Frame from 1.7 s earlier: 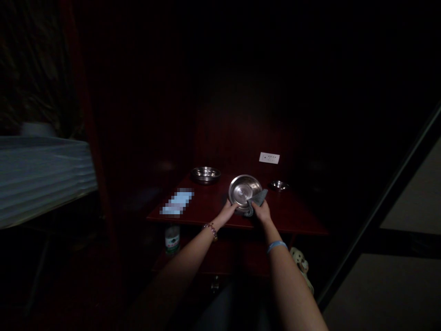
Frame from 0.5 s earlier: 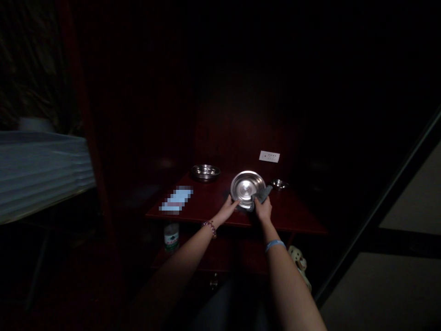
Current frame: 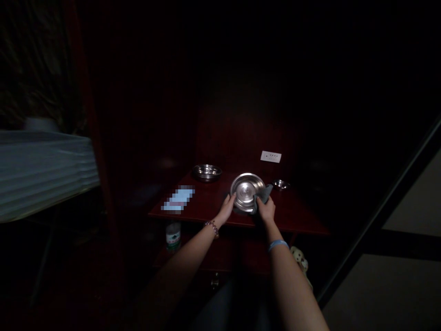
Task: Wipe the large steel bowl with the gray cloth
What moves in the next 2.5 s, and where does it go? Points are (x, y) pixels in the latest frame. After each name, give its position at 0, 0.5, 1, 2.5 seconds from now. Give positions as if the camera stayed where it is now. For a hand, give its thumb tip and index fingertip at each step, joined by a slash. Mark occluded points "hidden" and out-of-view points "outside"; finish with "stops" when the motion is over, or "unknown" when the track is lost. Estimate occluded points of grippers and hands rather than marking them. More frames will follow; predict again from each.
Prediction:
left hand: (236, 194)/(238, 190) (236, 193)/(236, 192) (235, 193)/(237, 192) (236, 195)/(236, 201)

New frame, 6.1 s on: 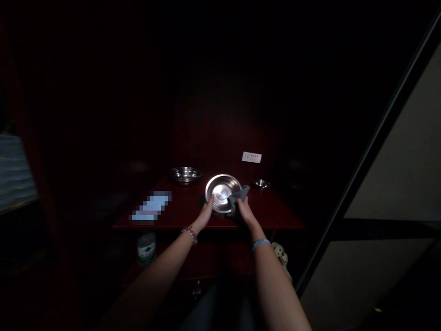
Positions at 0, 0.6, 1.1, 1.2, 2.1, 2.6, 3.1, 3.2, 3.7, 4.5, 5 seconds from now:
large steel bowl: (223, 193) (225, 195) (226, 197) (227, 197) (229, 193) (228, 198) (232, 195) (230, 194) (228, 199) (231, 193) (231, 197)
gray cloth: (238, 196) (241, 196) (242, 196) (242, 196) (244, 195) (245, 196) (247, 196) (245, 196) (243, 196) (246, 196) (248, 194)

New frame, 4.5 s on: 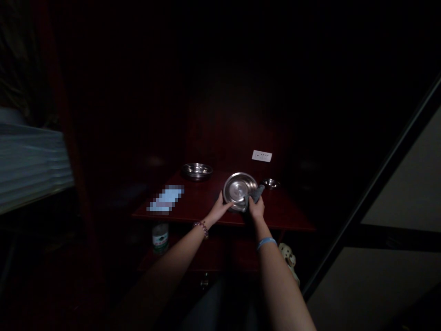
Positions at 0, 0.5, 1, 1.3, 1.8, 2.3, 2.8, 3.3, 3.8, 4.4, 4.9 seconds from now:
left hand: (235, 201)/(228, 189) (231, 198)/(231, 191) (229, 192)/(231, 191) (225, 190)/(231, 195) (226, 191)/(231, 195) stops

